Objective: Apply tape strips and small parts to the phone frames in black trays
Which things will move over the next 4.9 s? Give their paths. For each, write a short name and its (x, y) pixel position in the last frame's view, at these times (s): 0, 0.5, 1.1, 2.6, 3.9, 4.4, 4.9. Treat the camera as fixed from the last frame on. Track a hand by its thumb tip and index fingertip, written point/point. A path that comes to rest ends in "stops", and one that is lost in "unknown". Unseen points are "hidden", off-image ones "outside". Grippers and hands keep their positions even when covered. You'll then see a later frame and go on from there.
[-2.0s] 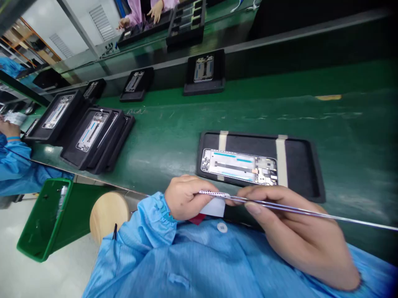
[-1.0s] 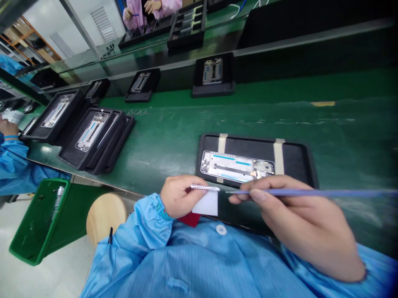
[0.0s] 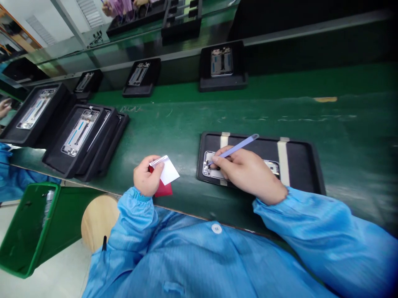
purple tweezers: (236, 148) (239, 154) (236, 156) hidden hidden outside outside
white and red sticker sheet: (166, 174) (166, 174) (165, 173) hidden (157, 145) stops
taped black tray with phone frame: (260, 165) (260, 165) (260, 165) (260, 165) (260, 165) (260, 165) (233, 162)
right hand: (212, 155)/(213, 162) (213, 160)/(214, 164) (211, 160)/(212, 165) (287, 181)/(282, 186) unknown

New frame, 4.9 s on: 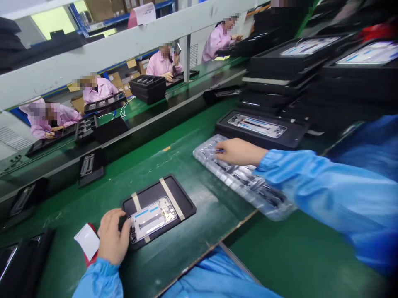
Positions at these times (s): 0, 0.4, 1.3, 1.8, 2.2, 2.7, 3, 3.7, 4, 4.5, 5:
purple tweezers: (219, 151) (202, 150) (187, 180) (173, 210) (178, 215) (194, 244) (172, 218) (167, 218) (171, 222) (174, 222) (184, 187)
taped black tray with phone frame: (158, 211) (173, 212) stops
small thin phone part: hidden hidden (164, 219) (157, 223) (150, 222) hidden hidden hidden hidden hidden hidden
left hand: (126, 219)/(125, 215) (145, 221)/(148, 216) (162, 221)/(159, 217) (161, 226)/(152, 220) (161, 223)/(154, 218) (165, 222)/(160, 214) (164, 226)/(158, 211) stops
right hand: (216, 154)/(217, 154) (204, 154)/(207, 156) unknown

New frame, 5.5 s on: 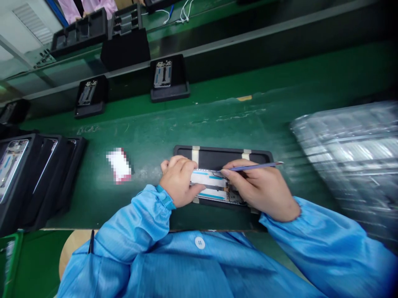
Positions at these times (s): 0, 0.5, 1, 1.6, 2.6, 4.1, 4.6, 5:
purple tweezers: (250, 167) (246, 168) (249, 169) (245, 170) (276, 214) (165, 155) (211, 184) (262, 237)
white and red sticker sheet: (119, 165) (119, 165) (119, 165) (119, 165) (119, 165) (127, 167) (158, 226) (185, 245)
taped black tray with phone frame: (223, 178) (223, 178) (223, 178) (223, 178) (220, 178) (283, 52) stops
black tray with phone frame: (169, 78) (169, 78) (169, 78) (169, 78) (169, 78) (178, 127) (194, 163) (194, 163)
left hand: (203, 185)/(197, 169) (203, 185)/(197, 169) (202, 185)/(197, 169) (202, 186)/(197, 169) (185, 173)/(186, 164) (124, 160)/(119, 148) (154, 201)/(154, 192) (186, 215)/(185, 209)
right hand: (223, 169)/(225, 176) (221, 169)/(220, 171) (223, 169)/(222, 171) (222, 170)/(219, 172) (248, 197)/(234, 191) (174, 152)/(169, 142) (199, 197)/(193, 189) (212, 228)/(205, 222)

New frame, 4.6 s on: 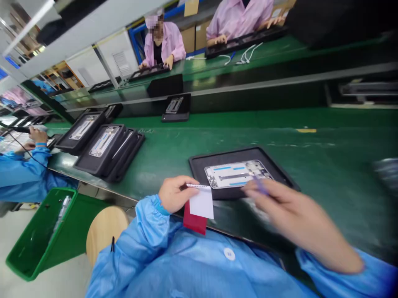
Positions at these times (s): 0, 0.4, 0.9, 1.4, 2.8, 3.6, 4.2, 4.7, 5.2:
purple tweezers: (260, 186) (310, 221) (308, 220) (305, 218) (290, 243) (240, 200) (240, 201) (240, 195) hidden
white and red sticker sheet: (199, 207) (223, 228) (224, 230) (223, 231) (225, 229) (173, 178) (173, 178) (171, 177) (164, 166)
left hand: (199, 188)/(197, 184) (229, 206)/(226, 204) (231, 206)/(230, 208) (230, 207)/(229, 210) (231, 206)/(224, 208) (165, 166)/(163, 165) (165, 168)/(163, 165) (166, 167)/(163, 164) (188, 163)/(180, 151)
right hand: (245, 193)/(239, 189) (258, 209)/(252, 205) (256, 209)/(252, 209) (253, 210)/(252, 209) (248, 220)/(241, 215) (223, 191)/(217, 189) (221, 192)/(216, 190) (219, 189)/(217, 187) unknown

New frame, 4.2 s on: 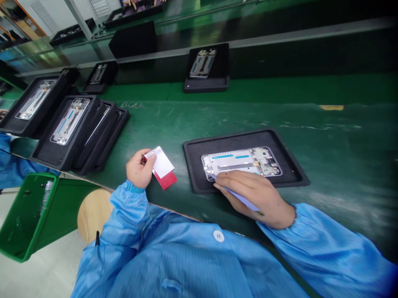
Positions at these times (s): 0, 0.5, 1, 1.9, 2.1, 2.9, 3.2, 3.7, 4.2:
purple tweezers: (240, 199) (242, 193) hidden outside outside (387, 194) (330, 191) (312, 267) (317, 236)
white and red sticker sheet: (162, 166) (160, 166) (151, 152) stops
black tray with phone frame: (244, 161) (244, 161) (244, 161) (263, 199) (264, 200) (272, 200) stops
small thin phone part: hidden hidden hidden hidden hidden (299, 186) (270, 186) (279, 210) hidden
left hand: (153, 155)/(151, 151) (154, 155)/(150, 150) (180, 150)/(171, 135) (217, 174)/(228, 175) (218, 174)/(230, 175) (305, 196)/(279, 179) (282, 193)/(249, 177) (307, 226)/(267, 194) (271, 191)/(265, 176)

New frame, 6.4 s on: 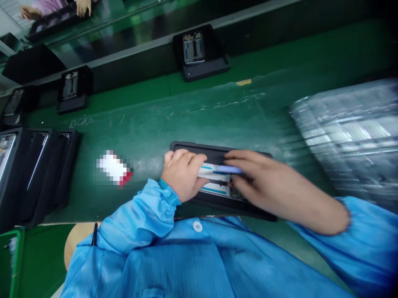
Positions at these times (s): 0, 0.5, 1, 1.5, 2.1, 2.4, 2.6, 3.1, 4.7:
purple tweezers: (226, 169) (262, 170) (258, 171) (260, 171) (260, 171) (255, 172) (250, 177) (260, 172) hidden
left hand: (207, 178)/(205, 160) (206, 178)/(204, 160) (207, 178)/(204, 159) (206, 178)/(204, 160) (207, 178)/(205, 160) (206, 178)/(205, 160) (207, 178)/(205, 160) (206, 178)/(204, 160) (89, 173)/(88, 170)
right hand: (240, 170)/(228, 166) (235, 167)/(232, 168) (234, 167)/(231, 168) (234, 167)/(231, 167) (232, 167)/(231, 167) (229, 168)/(227, 168) (229, 170)/(227, 170) (233, 168)/(230, 167) unknown

